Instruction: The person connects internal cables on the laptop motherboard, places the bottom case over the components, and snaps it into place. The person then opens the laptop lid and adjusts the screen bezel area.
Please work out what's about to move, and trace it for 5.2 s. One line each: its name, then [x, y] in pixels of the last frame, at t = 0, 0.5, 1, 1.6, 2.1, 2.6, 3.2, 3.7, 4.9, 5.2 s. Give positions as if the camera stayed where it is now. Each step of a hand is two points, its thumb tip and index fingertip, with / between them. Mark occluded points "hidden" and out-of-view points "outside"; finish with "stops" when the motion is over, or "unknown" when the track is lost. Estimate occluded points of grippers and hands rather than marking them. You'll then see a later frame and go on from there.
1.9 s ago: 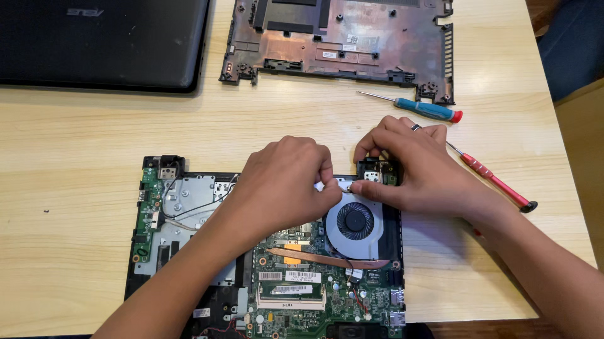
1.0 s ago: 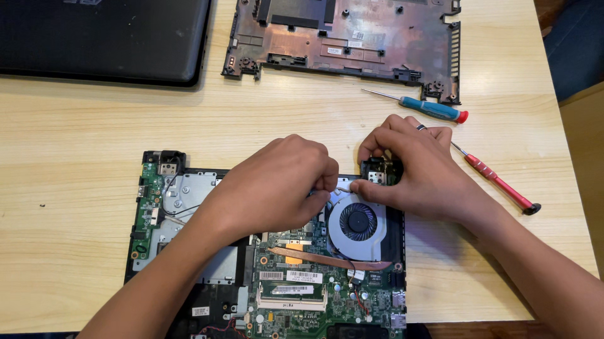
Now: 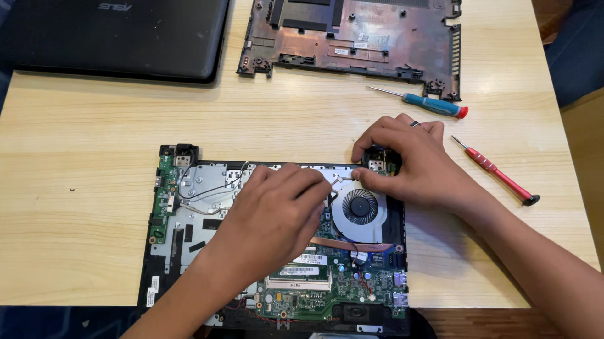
left hand: [321, 207]/[327, 192] [324, 202]/[321, 198] [335, 203]/[332, 194] [329, 202]/[322, 205] [330, 221]/[333, 197] [316, 208]/[332, 198] [309, 218]/[328, 201] [308, 205]/[324, 192] [320, 209]/[337, 201] [309, 214]/[335, 197]
right hand: [354, 175]/[358, 165] [359, 176]/[359, 166] [353, 179]/[343, 180] [349, 198]/[334, 189] [349, 199]/[333, 186] [347, 199]/[333, 182] [347, 202]/[332, 183] [347, 201]/[334, 180] [347, 202]/[338, 184] [347, 202]/[334, 187]

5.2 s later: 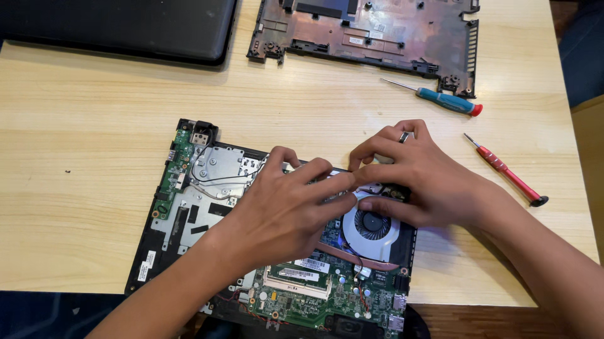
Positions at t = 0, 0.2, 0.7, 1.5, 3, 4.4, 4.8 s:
open laptop chassis with exposed motherboard: [277, 242] [280, 246] [271, 241] [263, 241] [283, 273] [268, 338] [268, 338]
left hand: [321, 214]/[350, 200] [316, 194]/[345, 201] [297, 178]/[322, 172] [301, 192]/[318, 187] [350, 236]/[362, 219] [100, 273]/[121, 216] [160, 285]/[147, 236]
right hand: [361, 206]/[350, 190] [364, 208]/[353, 188] [357, 205]/[344, 196] [361, 201]/[355, 173] [426, 198]/[400, 191] [449, 173]/[409, 174] [423, 269]/[406, 192]

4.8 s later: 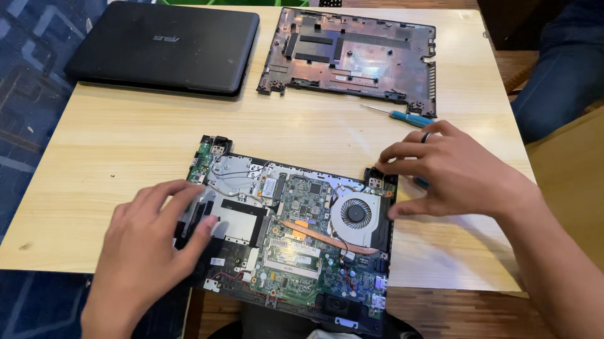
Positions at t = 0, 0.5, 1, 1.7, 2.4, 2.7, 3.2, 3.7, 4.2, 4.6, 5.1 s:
open laptop chassis with exposed motherboard: [283, 236] [281, 228] [288, 236] [280, 258] [264, 218] [251, 184] stops
laptop bottom case cover: [353, 57] [353, 57] [353, 57] [353, 57] [352, 60] [365, 43] outside [311, 70] [345, 35] [392, 16] [389, 88]
left hand: [211, 224]/[202, 193] [223, 225]/[208, 193] [207, 236]/[188, 206] outside/[136, 297] [172, 280]/[143, 240] [151, 233]/[130, 196] [139, 226]/[134, 186] outside/[128, 89] [138, 75]/[163, 81] [211, 110]/[216, 117] [199, 112]/[208, 122]
right hand: [388, 219]/[377, 170] [395, 208]/[391, 183] [397, 200]/[388, 182] outside/[392, 263] [435, 91]/[435, 96] [456, 63]/[448, 65] [493, 35]/outside [465, 141]/[466, 150] [483, 112]/[487, 144] [466, 82]/[482, 59] [463, 121]/[460, 107]

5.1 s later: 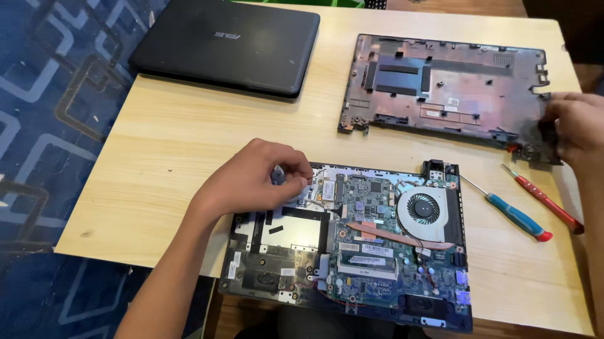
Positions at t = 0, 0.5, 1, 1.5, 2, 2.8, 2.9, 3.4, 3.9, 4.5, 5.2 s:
left hand: [300, 180]/[308, 187] [313, 137]/[333, 154] [318, 128]/[315, 148] [325, 138]/[321, 148] [325, 154]/[322, 154] [252, 77]/[255, 84] [252, 77]/[255, 84] [292, 147]/[290, 150] [277, 119]/[275, 123] [263, 155]/[267, 161] [254, 173]/[257, 159]
right hand: [544, 119]/[539, 104] [487, 109]/[498, 80] [341, 151]/[333, 148] [343, 150]/[340, 152] [332, 159]/[332, 152] [352, 177]/[352, 181] [355, 172]/[358, 176] [360, 149]/[358, 151] [355, 172]/[340, 168] [353, 164]/[342, 160] [348, 173]/[341, 164]

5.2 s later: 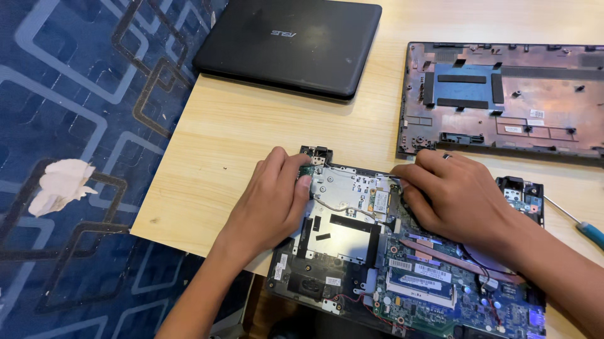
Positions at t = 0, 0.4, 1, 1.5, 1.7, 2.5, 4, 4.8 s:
left hand: [306, 179]/[308, 165] [302, 171]/[309, 166] [302, 179]/[312, 174] [313, 177]/[316, 172] [315, 178]/[316, 175] [297, 179]/[298, 176] [307, 217]/[314, 188] [308, 211]/[308, 189]
right hand: [405, 184]/[397, 174] [404, 185]/[399, 181] [407, 186]/[403, 185] [403, 200]/[408, 198] [394, 217]/[390, 213] [317, 169]/[316, 166] [314, 162]/[320, 159] [320, 161]/[319, 155]

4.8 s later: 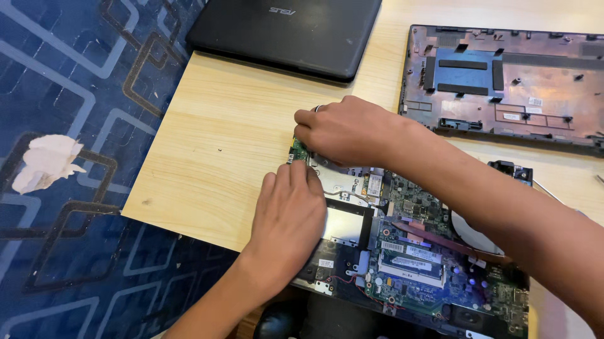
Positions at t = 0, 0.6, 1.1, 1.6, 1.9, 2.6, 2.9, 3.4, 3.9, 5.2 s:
left hand: [306, 194]/[306, 172] [291, 195]/[300, 193] [270, 199]/[293, 177] [297, 172]/[281, 151] [289, 167]/[289, 162] [278, 179]/[281, 168] [279, 182]/[284, 173] [297, 191]/[300, 177] [291, 184]/[301, 174] [298, 203]/[313, 176]
right hand: [319, 144]/[318, 138] [310, 146]/[319, 138] [299, 150]/[306, 148] [299, 155]/[302, 147] [302, 150]/[304, 142] [307, 151]/[304, 144] [307, 151]/[304, 143] [303, 150]/[306, 146] [304, 152]/[309, 151] [300, 151]/[305, 135]

